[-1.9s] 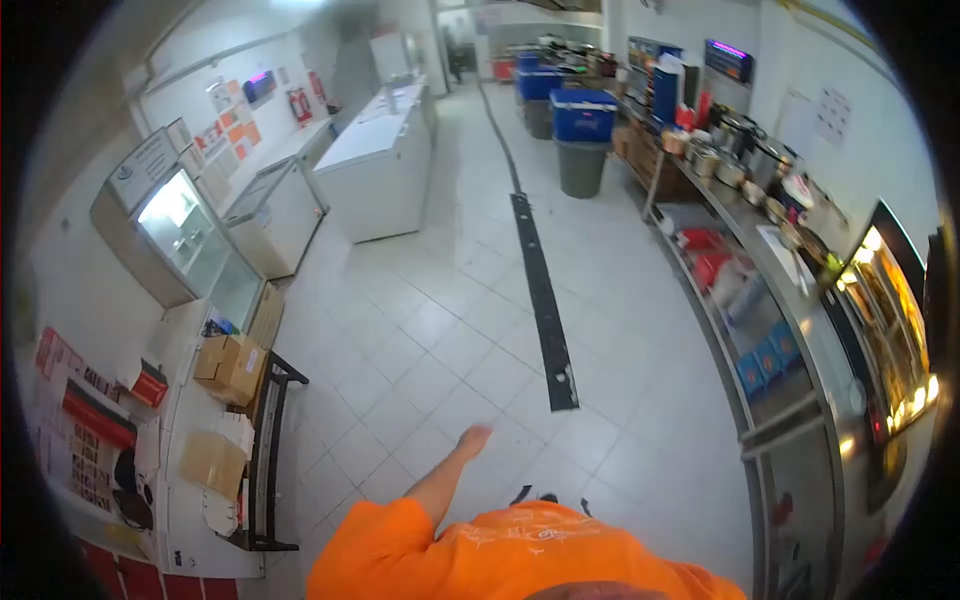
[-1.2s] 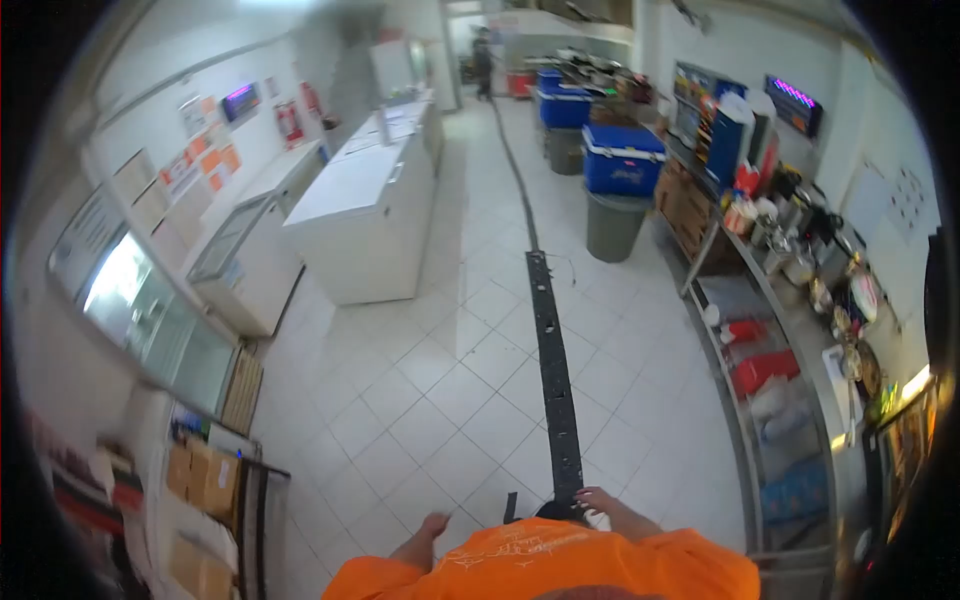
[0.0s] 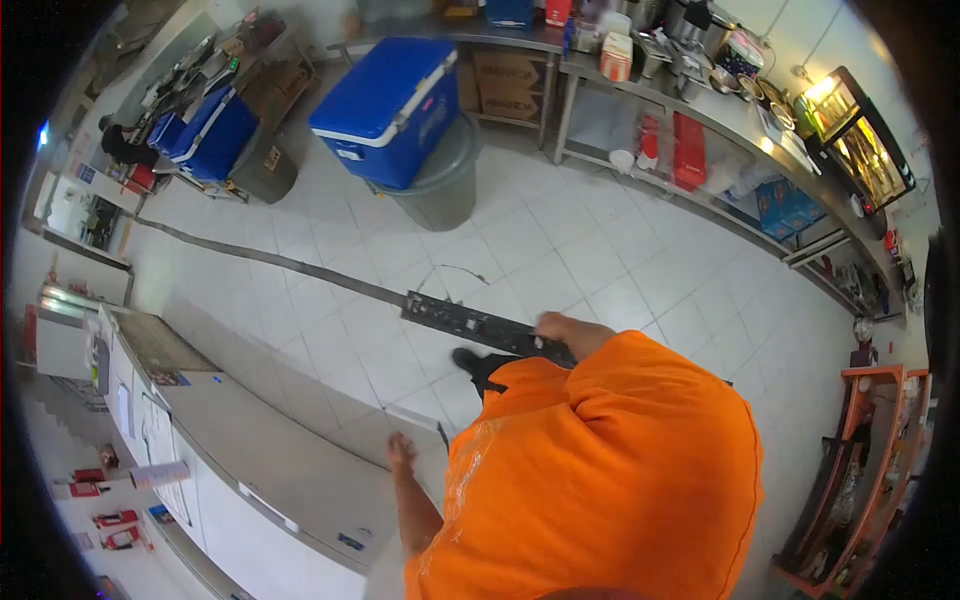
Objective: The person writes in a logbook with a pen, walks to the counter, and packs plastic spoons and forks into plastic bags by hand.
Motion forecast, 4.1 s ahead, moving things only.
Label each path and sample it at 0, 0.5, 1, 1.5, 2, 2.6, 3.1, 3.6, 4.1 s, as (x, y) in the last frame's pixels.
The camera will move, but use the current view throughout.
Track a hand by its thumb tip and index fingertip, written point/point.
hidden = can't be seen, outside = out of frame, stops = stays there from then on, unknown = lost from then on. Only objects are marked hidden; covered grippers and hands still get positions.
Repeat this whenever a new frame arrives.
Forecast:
left hand: (398, 435)/(399, 433) (296, 425)/(301, 426) (226, 384)/(234, 393) (129, 360)/(131, 361) (121, 402)/(123, 412) stops
right hand: (534, 339)/(541, 338) (322, 290)/(327, 289) (253, 282)/(256, 283) (166, 285)/(170, 283) (113, 384)/(114, 384) (113, 386)/(111, 386) (116, 389)/(114, 395) (117, 383)/(118, 386) (117, 394)/(115, 396)

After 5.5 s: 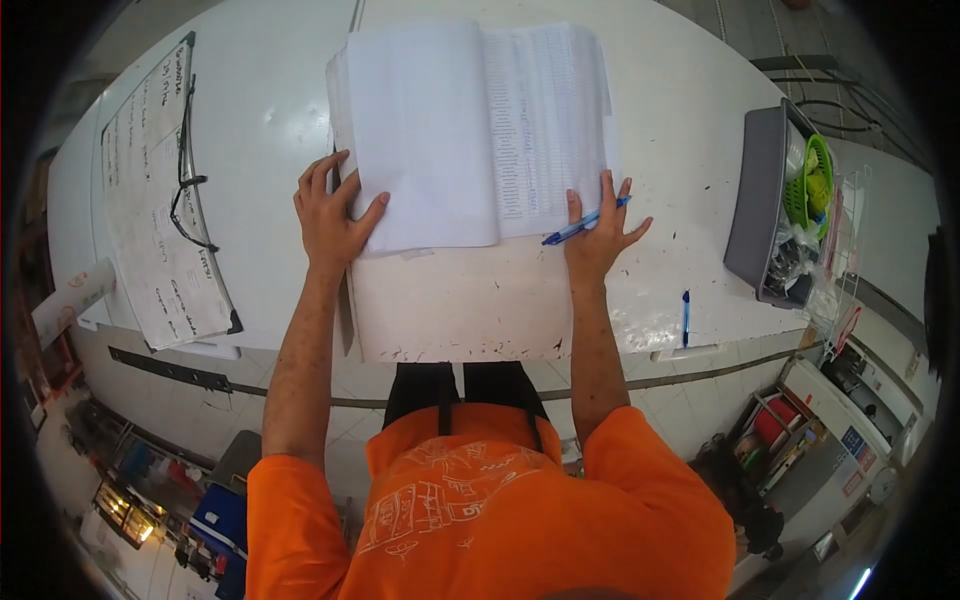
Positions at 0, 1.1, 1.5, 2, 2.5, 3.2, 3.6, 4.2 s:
blue ballpoint pen: (585, 222) (598, 172) (603, 167) (601, 163) (634, 164) (618, 168) (657, 186) (728, 210)
right hand: (569, 196)/(608, 176) (590, 146)/(592, 175) (594, 159)/(594, 182) (591, 159)/(590, 180) (615, 159)/(625, 182) (598, 159)/(600, 179) (658, 164)/(639, 173) (751, 213)/(702, 152)

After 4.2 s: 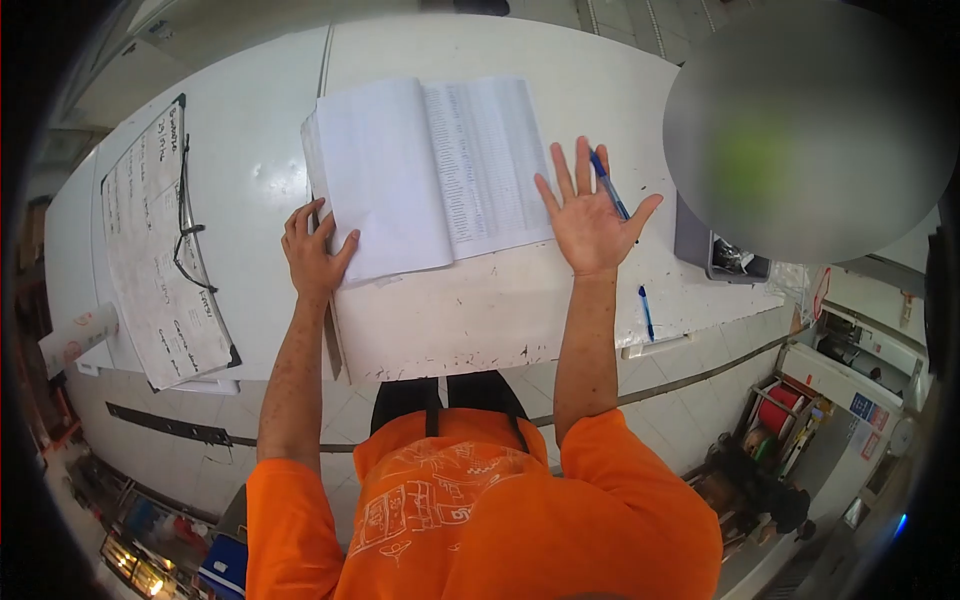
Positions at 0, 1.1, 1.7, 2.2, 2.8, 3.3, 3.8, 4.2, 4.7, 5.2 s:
blue ballpoint pen: (607, 184) (437, 251) (328, 452) hidden hidden hidden hidden hidden hidden hidden
open paper logbook: (432, 172) (414, 160) (414, 160) (414, 160) hidden hidden hidden hidden hidden hidden
left hand: (353, 235)/(337, 216) (347, 424)/(333, 413) (344, 493)/(345, 484) (174, 461)/(177, 451) (229, 509)/(234, 505) (109, 442)/(111, 439) (114, 456)/(117, 455) (105, 458)/(109, 459) (58, 426)/(59, 424) (82, 450)/(86, 451)
right hand: (658, 191)/(601, 150) (483, 218)/(449, 185) (267, 486)/(243, 473) (202, 450)/(196, 435) (101, 471)/(100, 468) (107, 381)/(110, 376) (79, 396)/(79, 394) (70, 418)/(71, 416) (58, 387)/(59, 385) (48, 407)/(49, 406)

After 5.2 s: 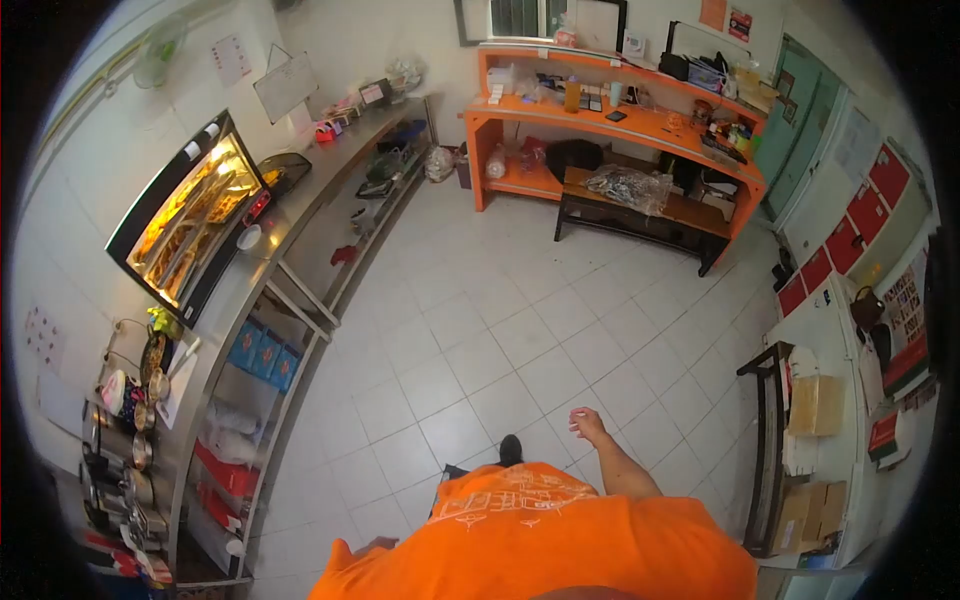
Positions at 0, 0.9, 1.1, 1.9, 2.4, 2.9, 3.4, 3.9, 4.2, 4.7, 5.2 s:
left hand: (402, 535)/(395, 528) (466, 274)/(461, 279) (439, 305)/(436, 313) (438, 169)/(435, 175) (432, 164)/(429, 172) (439, 157)/(436, 165) (442, 160)/(438, 168) (435, 166)/(431, 175) (429, 168)/(425, 177) (417, 160)/(419, 163) (470, 98)/(470, 98)
right hand: (571, 415)/(570, 415) (581, 255)/(580, 257) (541, 180)/(539, 183) (486, 109)/(491, 104) (498, 100)/(503, 99) (498, 101)/(503, 99) (499, 102)/(503, 100) (469, 94)/(472, 91) (453, 96)/(455, 96) (459, 122)/(463, 126) (510, 114)/(512, 114)

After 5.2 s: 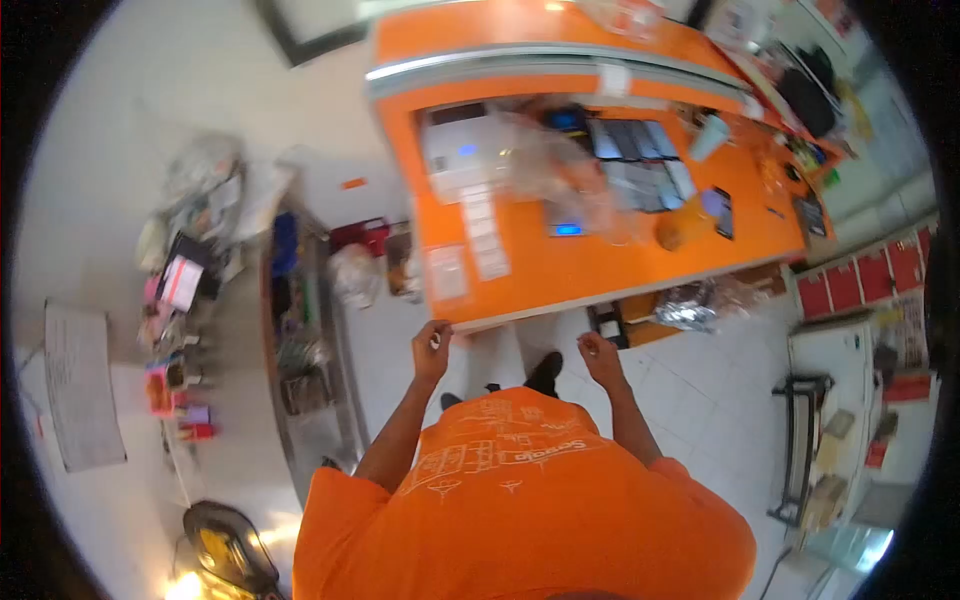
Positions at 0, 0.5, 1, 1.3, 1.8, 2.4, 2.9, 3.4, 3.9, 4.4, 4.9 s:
yellow bottle with purple lid: (684, 222) (684, 222) (684, 222) (684, 222) (684, 222) (684, 222) (686, 206) (533, 191) (479, 190) (537, 150) (530, 138)
small whitish packet: hidden hidden hidden hidden hidden hidden hidden hidden (530, 155) (556, 143) (556, 133)
left hand: (452, 330)/(451, 325) (570, 265)/(567, 253) (597, 190)/(572, 169) (547, 181)/(531, 162) (629, 217)/(607, 184) (668, 291)/(653, 269) (718, 223)/(688, 190) (591, 178)/(547, 162) (528, 164)/(472, 152) (572, 140)/(529, 123) (565, 130)/(536, 117)
right hand: (579, 346)/(581, 340) (658, 262)/(664, 252) (592, 204)/(589, 187) (608, 235)/(608, 218) (720, 277)/(730, 274) (728, 246)/(738, 229) (730, 244)/(743, 229) (638, 181)/(642, 139) (527, 186)/(523, 173) (567, 142)/(566, 123) (555, 104)/(557, 81)

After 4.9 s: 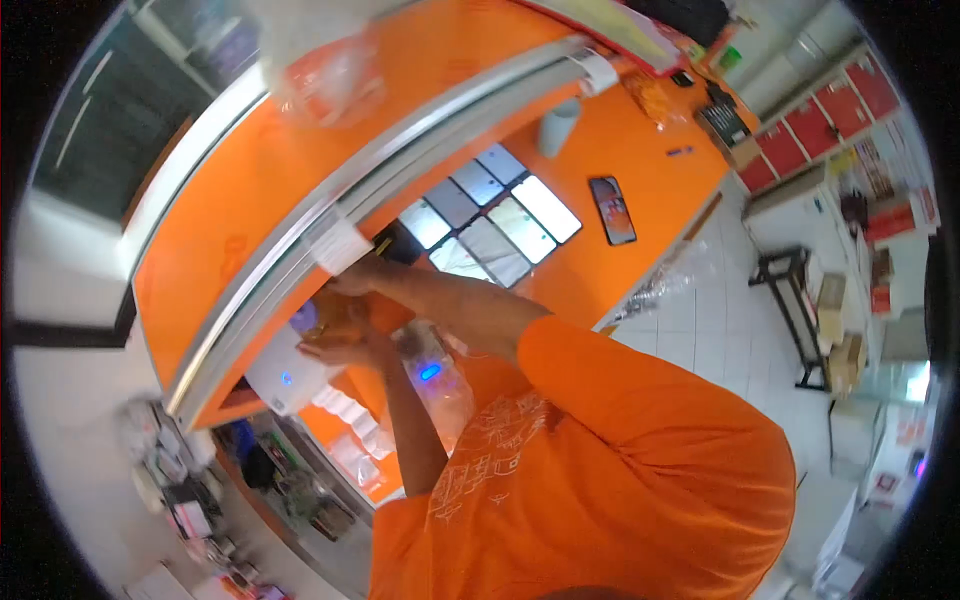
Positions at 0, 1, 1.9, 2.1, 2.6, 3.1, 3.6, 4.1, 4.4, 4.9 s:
large clear plastic bag: (447, 397) (501, 370) (633, 288) (654, 283) (717, 300) (733, 281) (715, 323) (700, 278) (646, 221) (603, 226)
black smartphone: (612, 210) (614, 164) (615, 153) stops
small whitish packet: (357, 273) (335, 265) stops
left hand: (350, 307)/(306, 340) (532, 387)/(507, 356) (659, 324)/(615, 315) (694, 329)/(681, 289) (720, 315)/(719, 297) (742, 320)/(744, 305) (751, 338)/(736, 311) (714, 321)/(708, 309) (664, 249)/(663, 250) (614, 256)/(599, 236)
right hand: (320, 281)/(304, 250) (625, 186)/(649, 164) (734, 221)/(725, 232) (750, 243)/(738, 247) (782, 333)/(801, 305) (815, 289)/(815, 275) (785, 323)/(775, 320) (764, 233)/(754, 227) (694, 255)/(689, 233) (656, 245)/(634, 213)

